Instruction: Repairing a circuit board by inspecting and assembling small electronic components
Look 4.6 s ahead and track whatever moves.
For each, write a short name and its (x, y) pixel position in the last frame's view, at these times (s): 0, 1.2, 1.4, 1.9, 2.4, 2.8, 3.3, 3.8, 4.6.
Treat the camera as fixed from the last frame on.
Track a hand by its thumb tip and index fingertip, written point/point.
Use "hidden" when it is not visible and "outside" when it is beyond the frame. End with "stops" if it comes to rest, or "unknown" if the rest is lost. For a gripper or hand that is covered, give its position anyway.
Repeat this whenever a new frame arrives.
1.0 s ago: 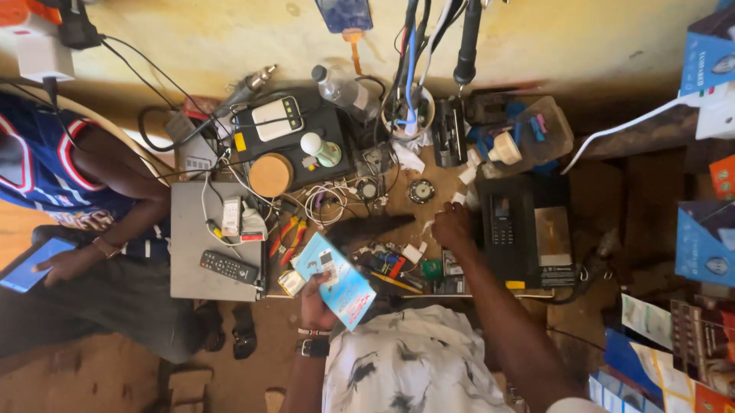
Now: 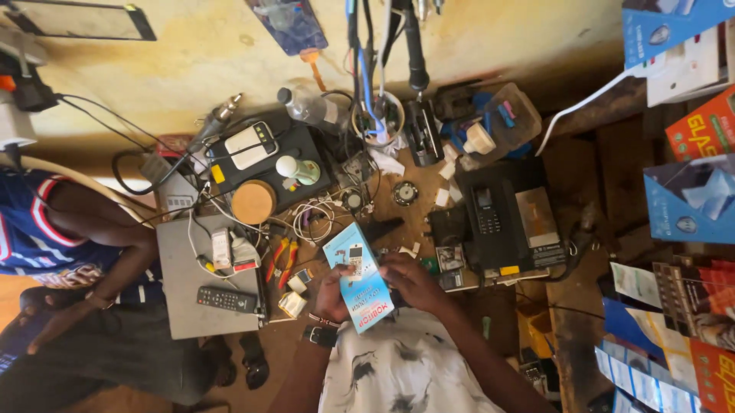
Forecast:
light blue Mobitop package: (358, 278) (333, 271) (320, 269) (331, 256) (352, 258) (346, 254) (352, 263) (329, 249) (337, 257)
small phone circuit board: (355, 262) (330, 252) (314, 252) (326, 239) (349, 242) (337, 238) (346, 247) (324, 233) (331, 241)
left hand: (352, 267)/(365, 266) (328, 252)/(332, 261) (315, 252)/(322, 260) (326, 240)/(329, 249) (346, 244)/(351, 250) (338, 239)/(342, 247) (346, 254)/(351, 253) (330, 239)/(341, 228) (332, 244)/(340, 244)
right hand: (380, 275)/(374, 274) (444, 183)/(452, 170) (436, 197)/(441, 187) (443, 190)/(448, 187) (378, 245)/(379, 247) (371, 248)/(360, 253) (370, 260)/(362, 262) (366, 274)/(359, 261) (421, 194)/(426, 184)

